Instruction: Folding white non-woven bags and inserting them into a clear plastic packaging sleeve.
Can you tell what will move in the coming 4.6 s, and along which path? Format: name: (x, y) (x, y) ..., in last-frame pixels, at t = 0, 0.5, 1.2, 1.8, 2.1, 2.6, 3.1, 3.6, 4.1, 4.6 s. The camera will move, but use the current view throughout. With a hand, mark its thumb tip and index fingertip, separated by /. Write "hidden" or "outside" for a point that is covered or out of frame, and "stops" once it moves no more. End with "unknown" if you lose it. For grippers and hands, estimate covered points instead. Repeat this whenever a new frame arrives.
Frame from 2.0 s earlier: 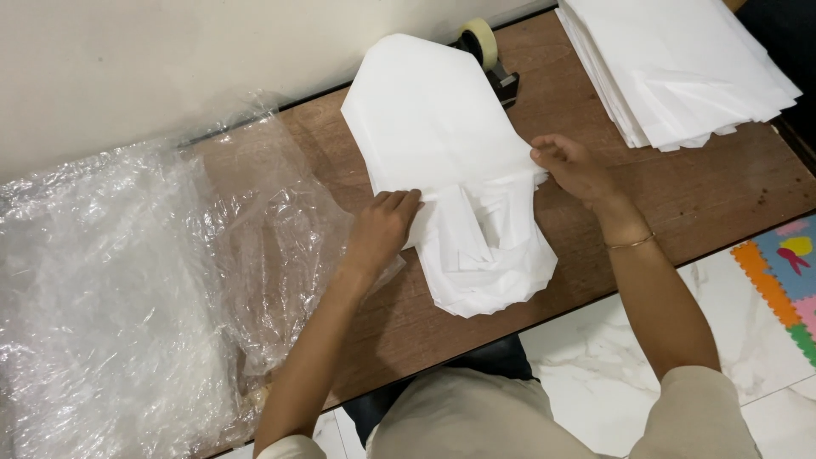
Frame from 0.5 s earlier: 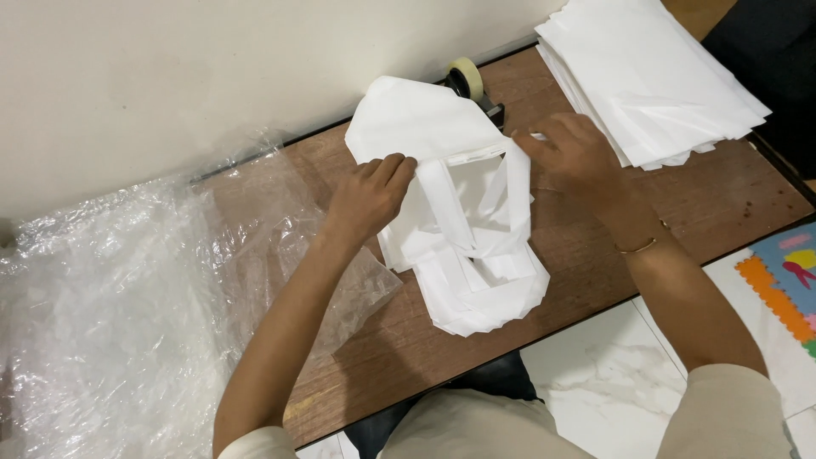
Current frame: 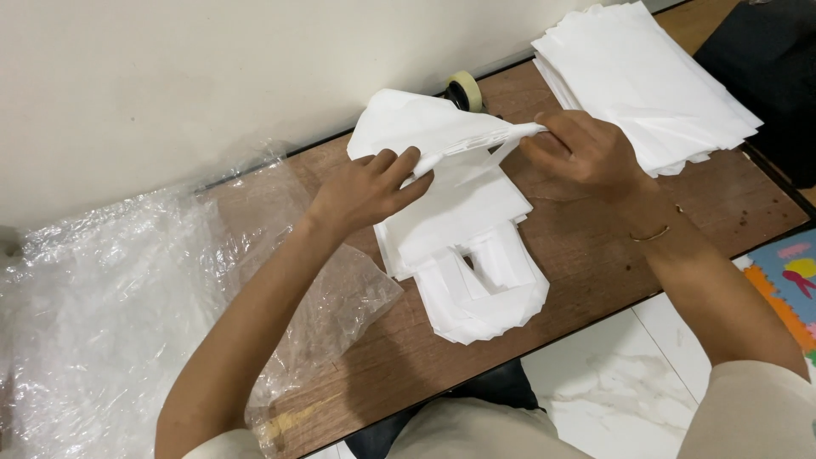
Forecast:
bunch of white non-woven bags: (436, 133) (441, 131) (489, 198) (503, 232) (502, 249) (540, 264) (473, 297) (398, 332) (345, 265) (326, 250)
clear plastic sleeve: (300, 280) (300, 280) (300, 280) (300, 280) (300, 280) (280, 284) (288, 251) (313, 285) (312, 281) (307, 277)
left hand: (407, 173)/(429, 174) (422, 166)/(427, 169) (490, 279)/(493, 273) (444, 238)/(395, 231) (424, 236)/(403, 228) (326, 333)/(331, 322) (328, 267)/(337, 262) (376, 312)/(382, 302) (380, 344)/(388, 328) (397, 357)/(394, 342)
right hand: (537, 133)/(524, 143) (541, 152)/(545, 141) (517, 229)/(505, 235) (545, 299)/(534, 290) (530, 317)/(523, 305) (606, 385)/(594, 360) unknown

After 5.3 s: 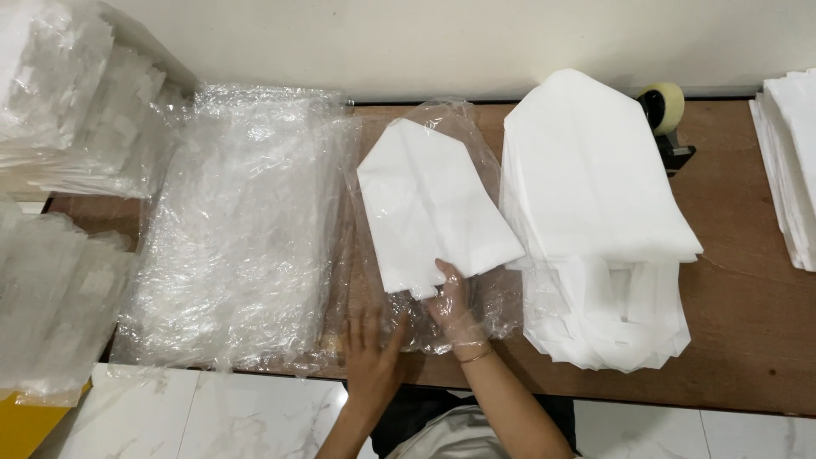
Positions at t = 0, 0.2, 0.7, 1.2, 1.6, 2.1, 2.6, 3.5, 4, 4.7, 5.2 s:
bunch of white non-woven bags: (433, 207) (413, 207) (423, 207) (418, 210) (426, 215) stops
left hand: (405, 340)/(406, 313) (360, 338)/(368, 322) (367, 355)/(378, 334) (364, 360)/(376, 340) (366, 362)/(377, 342) (341, 183)/(331, 167) (328, 135)/(317, 127) (325, 135)/(321, 127) (356, 152)/(339, 127) (444, 354)/(443, 310) (393, 349)/(400, 325)
right hand: (433, 271)/(435, 259) (419, 257)/(415, 254) (424, 299)/(424, 263) (455, 286)/(424, 263) (435, 352)/(441, 301) (480, 127)/(479, 126) (452, 102)/(452, 106) (457, 97)/(463, 92) (469, 96)/(467, 88) (524, 375)/(500, 340) (505, 317)/(498, 308)

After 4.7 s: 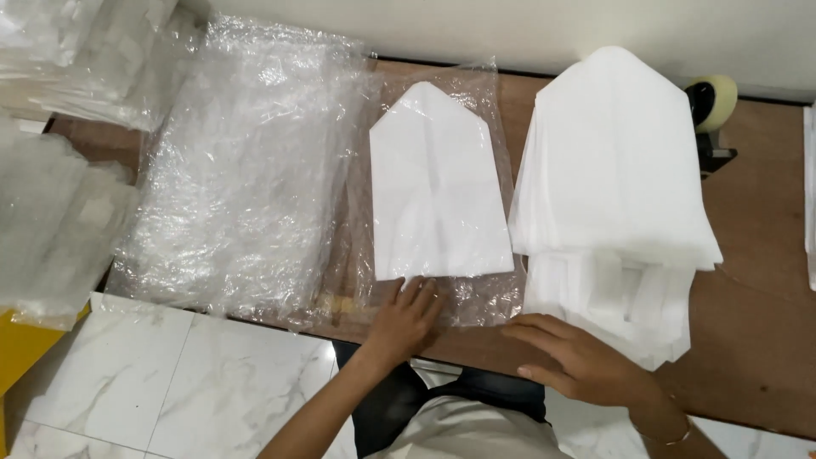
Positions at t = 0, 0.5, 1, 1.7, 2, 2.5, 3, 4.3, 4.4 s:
bunch of white non-woven bags: (437, 189) (437, 189) (437, 189) (437, 194) (470, 199) stops
bunch of white non-woven bags: (616, 172) (616, 172) (616, 172) (616, 172) (616, 172) (612, 183) (610, 182) (631, 185) (637, 179)
clear plastic sleeve: (436, 198) (437, 205) (440, 202) (437, 201) (456, 209) stops
left hand: (442, 337)/(446, 294) (390, 326)/(401, 304) (435, 297)/(436, 296) (445, 335)/(448, 318) (513, 339)/(521, 296) (571, 226)/(551, 204) (570, 232)/(555, 206) (623, 182)/(626, 171) (637, 172)/(639, 162)
right hand: (522, 372)/(501, 333) (508, 309)/(502, 299) (460, 342)/(464, 342) (430, 301)/(420, 259) (563, 382)/(548, 351) (698, 250)/(719, 244) (701, 250)/(718, 243) (719, 265)/(741, 223) (733, 254)/(758, 217)

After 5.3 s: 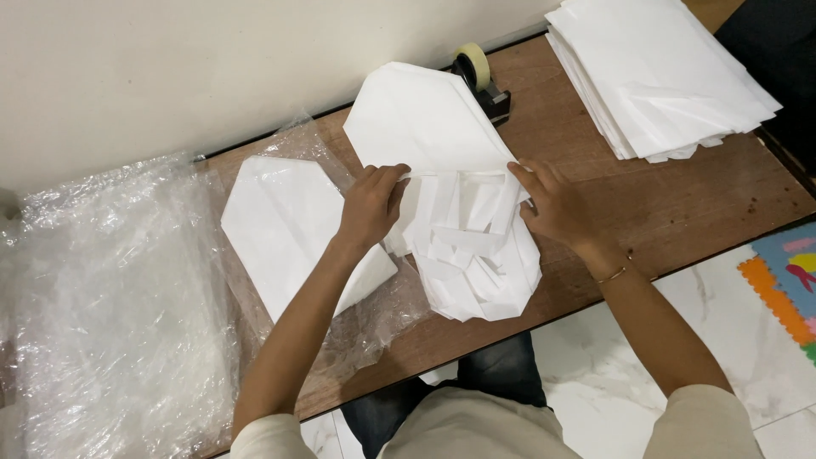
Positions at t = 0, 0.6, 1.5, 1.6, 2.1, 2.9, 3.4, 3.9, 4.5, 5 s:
bunch of white non-woven bags: (436, 156) (446, 161) (446, 144) (448, 142) (451, 127) (450, 116) (453, 118) (492, 159) (514, 199) (526, 292)
clear plastic sleeve: (310, 249) (310, 249) (310, 249) (310, 249) (310, 249) (310, 249) (310, 249) (310, 249) (310, 249) (297, 261)
left hand: (403, 182)/(408, 172) (417, 252)/(407, 176) (397, 161)/(407, 147) (399, 152)/(411, 133) (408, 153)/(431, 148) (417, 159)/(425, 164) (435, 155)/(428, 167) (497, 230)/(496, 224) (429, 335)/(439, 292) (374, 348)/(360, 325)
right hand: (525, 202)/(510, 163) (526, 146)/(517, 141) (525, 162)/(515, 128) (526, 149)/(514, 121) (552, 134)/(527, 129) (555, 131)/(529, 135) (555, 144)/(536, 138) (545, 171)/(515, 169) (550, 254)/(537, 243) (605, 390)/(592, 364)

